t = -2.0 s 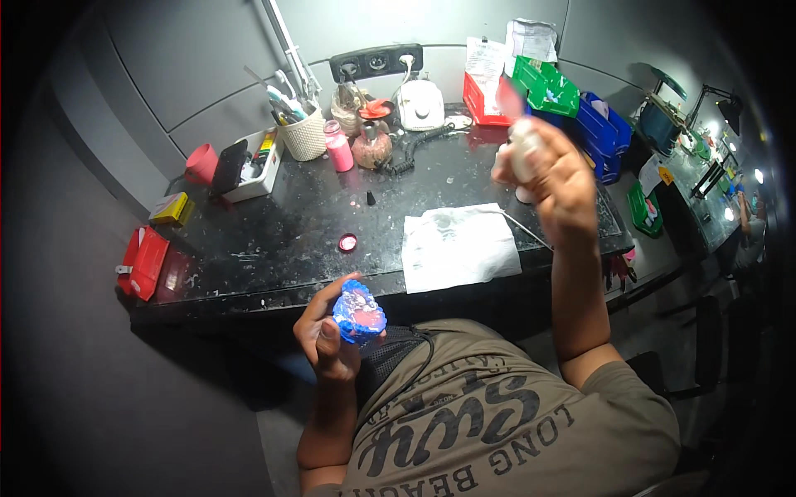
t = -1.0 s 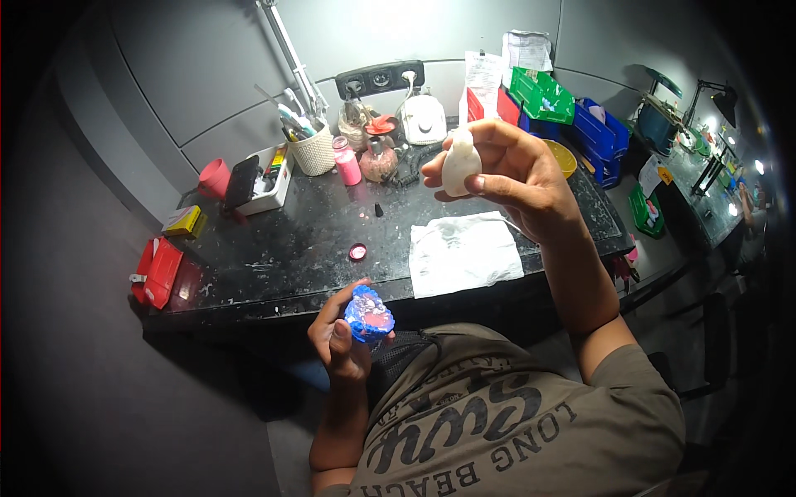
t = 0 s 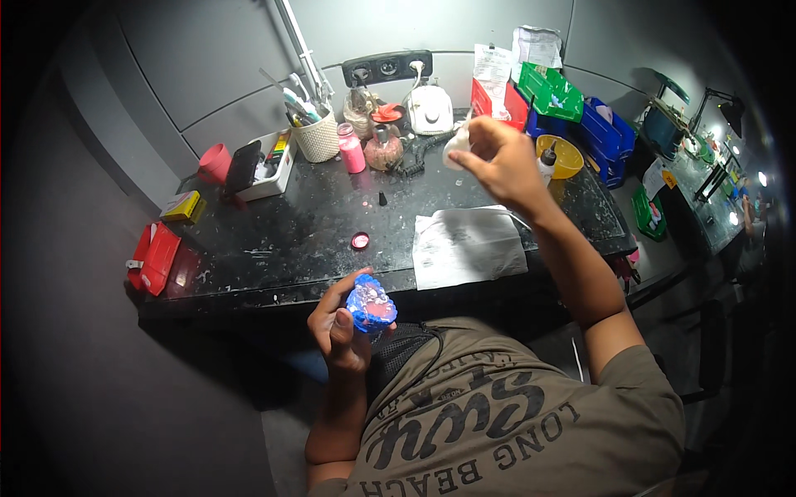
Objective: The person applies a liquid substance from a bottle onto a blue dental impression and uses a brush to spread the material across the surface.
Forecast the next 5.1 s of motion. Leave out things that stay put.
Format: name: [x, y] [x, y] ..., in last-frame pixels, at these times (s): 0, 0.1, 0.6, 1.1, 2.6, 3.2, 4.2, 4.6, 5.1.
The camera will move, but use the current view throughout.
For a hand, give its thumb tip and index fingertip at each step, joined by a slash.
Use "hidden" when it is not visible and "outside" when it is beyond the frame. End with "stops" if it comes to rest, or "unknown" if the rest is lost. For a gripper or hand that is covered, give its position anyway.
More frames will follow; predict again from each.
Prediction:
white squeeze bottle with long thin nozzle: [458, 148] [454, 185] [454, 187] [449, 179] [490, 177] [481, 194] [482, 197] [485, 199] [475, 201]
left hand: [337, 312]/[365, 268] [337, 311]/[365, 269] [342, 311]/[369, 270] [339, 313]/[367, 270] [343, 313]/[369, 269] [341, 307]/[377, 270] [346, 321]/[370, 265] [353, 324]/[368, 263] [344, 312]/[381, 271]
right hand: [456, 152]/[462, 141] [452, 177]/[460, 167] [447, 181]/[465, 162] [451, 170]/[453, 160] [489, 182]/[476, 157] [470, 200]/[474, 168] [469, 202]/[475, 169] [475, 208]/[477, 175] [459, 212]/[469, 176]

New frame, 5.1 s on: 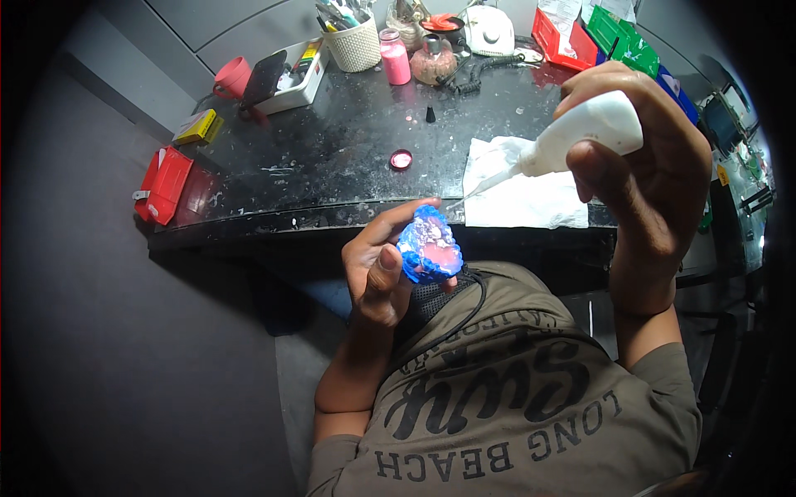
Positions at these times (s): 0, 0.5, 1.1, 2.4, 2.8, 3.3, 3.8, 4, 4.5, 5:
blue dental impression: [429, 246] [427, 250] [425, 250] [424, 250] [422, 249] [423, 248] [422, 248] [420, 247] [414, 236] [395, 250]
white squeeze bottle with long thin nozzle: [585, 133] [576, 135] [570, 136] [562, 126] [560, 125] [569, 124] [571, 152] [572, 148] [546, 75] [511, 115]
left hand: [380, 250]/[426, 199] [374, 249]/[434, 209] [369, 240]/[434, 215] [366, 232]/[440, 214] [367, 232]/[439, 214] [365, 233]/[438, 211] [365, 235]/[434, 207] [364, 236]/[434, 208] [392, 271]/[381, 184] [395, 288]/[360, 203]
right hand: [572, 142]/[572, 99] [549, 150]/[559, 100] [543, 156]/[554, 102] [531, 147]/[541, 89] [522, 156]/[533, 90] [537, 152]/[544, 94] [536, 191]/[545, 126] [535, 183]/[544, 120] [555, 73]/[523, 54] [510, 119]/[519, 98]

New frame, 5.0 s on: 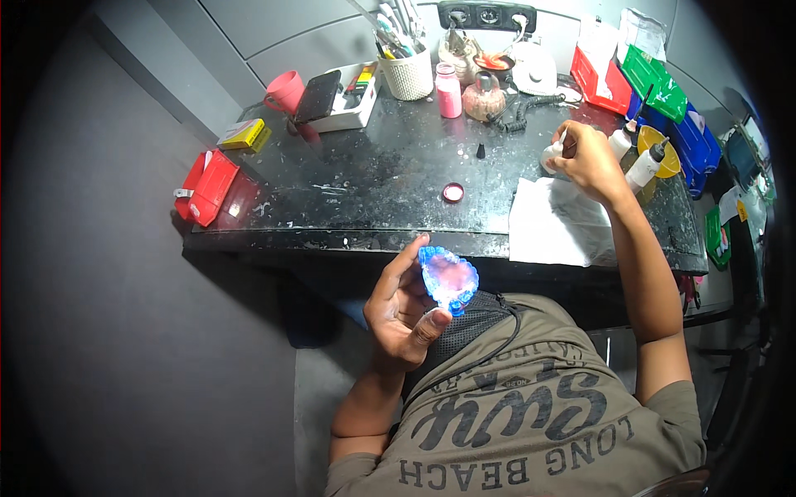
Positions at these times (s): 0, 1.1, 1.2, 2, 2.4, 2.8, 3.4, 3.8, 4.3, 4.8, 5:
blue dental impression: [448, 278] [425, 255] [426, 254] [431, 265] stops
left hand: [447, 313]/[416, 232] [414, 268]/[405, 221] [411, 268]/[406, 220] [384, 255]/[435, 236] [381, 257]/[432, 239] [381, 254]/[435, 238] [382, 253]/[438, 237] [385, 253]/[432, 234] stops
right hand: [550, 159]/[558, 139] [463, 185]/[466, 182] [458, 186]/[465, 182] [438, 224]/[442, 207] [423, 226]/[425, 211] [445, 227]/[447, 211] [438, 236]/[441, 219] [439, 220]/[438, 205] [442, 215]/[442, 203] [451, 231]/[451, 220] [445, 243]/[451, 229]

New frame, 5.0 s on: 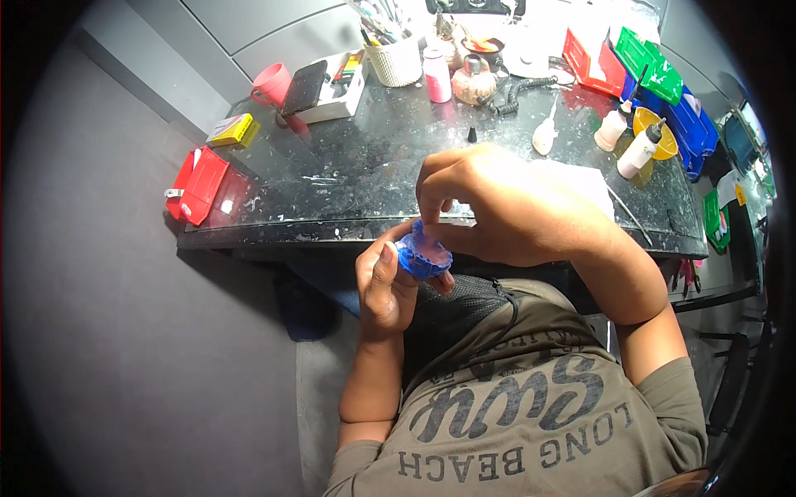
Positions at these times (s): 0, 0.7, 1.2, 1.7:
blue dental impression: [423, 253] [422, 253] [416, 238] [419, 241]
left hand: [377, 240]/[425, 217] [375, 239]/[422, 214] [373, 236]/[409, 205] [383, 246]/[407, 205]
right hand: [438, 229]/[444, 214] [447, 224]/[441, 209] [456, 168]/[461, 169] [454, 156]/[463, 153]

